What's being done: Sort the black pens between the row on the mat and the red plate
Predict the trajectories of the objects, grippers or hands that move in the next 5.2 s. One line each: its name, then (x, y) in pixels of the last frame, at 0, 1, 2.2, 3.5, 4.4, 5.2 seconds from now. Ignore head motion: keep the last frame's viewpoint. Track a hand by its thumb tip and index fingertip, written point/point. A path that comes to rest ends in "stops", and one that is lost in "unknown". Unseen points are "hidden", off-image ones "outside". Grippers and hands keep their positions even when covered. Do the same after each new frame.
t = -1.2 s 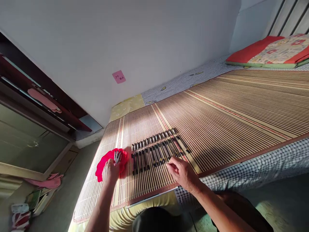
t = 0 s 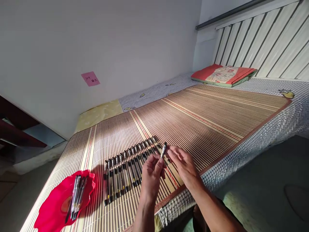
black pen: (162, 155) (141, 156) (137, 159) (140, 159) (146, 160) (149, 161)
pen cap: (165, 148) (160, 135) (158, 137) stops
left hand: (165, 157)/(163, 163) (142, 153)/(144, 155) (139, 153)/(139, 158) (145, 155)/(143, 156) (148, 155)/(145, 160) (152, 155)/(151, 162)
right hand: (168, 149)/(165, 151) (157, 134)/(159, 136) (161, 143)/(154, 135) (140, 147)/(143, 149) (143, 148)/(144, 150) (148, 147)/(146, 149)

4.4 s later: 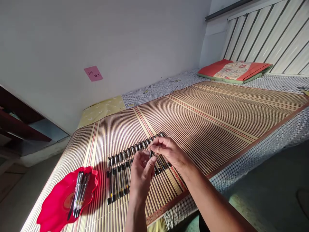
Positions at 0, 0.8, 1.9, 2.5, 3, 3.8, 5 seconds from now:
black pen: (151, 160) (154, 161) (148, 157) (178, 151) (174, 152) stops
left hand: (153, 154)/(150, 160) (159, 155)/(157, 162) (155, 153)/(156, 161) (144, 152)/(148, 150) (142, 153)/(146, 152) (143, 153)/(146, 154) (139, 154)/(141, 154)
right hand: (149, 147)/(150, 149) (154, 146)/(152, 148) (161, 133)/(159, 134) (169, 136)/(170, 139) (166, 140)/(167, 142) (177, 151)/(174, 149) (175, 157)/(178, 160)

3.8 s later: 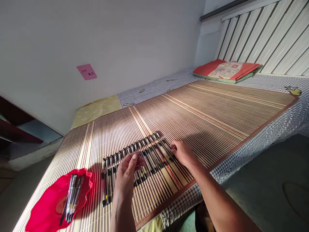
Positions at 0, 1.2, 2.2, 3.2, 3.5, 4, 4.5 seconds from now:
right hand: (173, 149)/(170, 147) (171, 155)/(174, 159) (177, 159)/(175, 161) (172, 156)/(172, 159) (172, 157)/(172, 159) (175, 152)/(175, 154) (174, 153)/(174, 154)

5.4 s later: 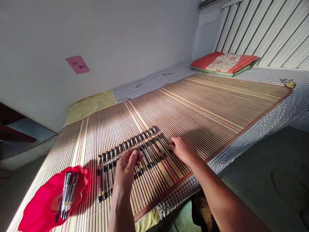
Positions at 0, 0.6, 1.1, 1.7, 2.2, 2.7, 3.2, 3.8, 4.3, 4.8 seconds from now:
black pen: hidden hidden hidden hidden hidden (67, 185) (124, 154) (157, 157) (138, 150) (138, 150)
pen cap: hidden hidden hidden hidden hidden hidden (122, 149) (176, 130) (163, 123) (158, 128)
left hand: (137, 150)/(139, 150) (137, 150)/(139, 150) (138, 150)/(140, 150) (147, 153)/(144, 167) (88, 178)/(89, 181) (70, 187)/(64, 194) (124, 160)/(124, 159) (162, 155)/(158, 163) (140, 150)/(143, 155) (138, 149)/(143, 155)
right hand: (172, 145)/(171, 146) (171, 145)/(169, 147) (170, 145)/(169, 147) (171, 131)/(170, 136) (161, 139)/(161, 144) (164, 136)/(166, 142) (153, 143)/(151, 143) (176, 124)/(176, 129) (159, 124)/(161, 123) (158, 127)/(157, 124)

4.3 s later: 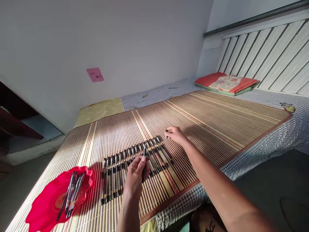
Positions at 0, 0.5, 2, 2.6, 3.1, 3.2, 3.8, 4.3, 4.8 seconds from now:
black pen: (144, 156) (143, 156) (144, 156) (144, 156) (143, 158) (143, 159) (147, 163) (149, 169) (151, 162)
pen cap: (167, 133) (162, 137) stops
left hand: (146, 155)/(148, 162) (144, 155)/(148, 161) (146, 155)/(149, 161) (149, 156)/(145, 162) (146, 158)/(147, 159) (148, 158)/(148, 161) (150, 157)/(149, 167) (151, 157)/(152, 167) (155, 160)/(152, 166)
right hand: (164, 133)/(166, 133) (162, 137)/(161, 134) (166, 143)/(157, 136) (146, 144)/(147, 148) (145, 148)/(146, 152) (145, 149)/(146, 152) (148, 150)/(147, 153) (149, 151)/(148, 154) (151, 152)/(149, 154)

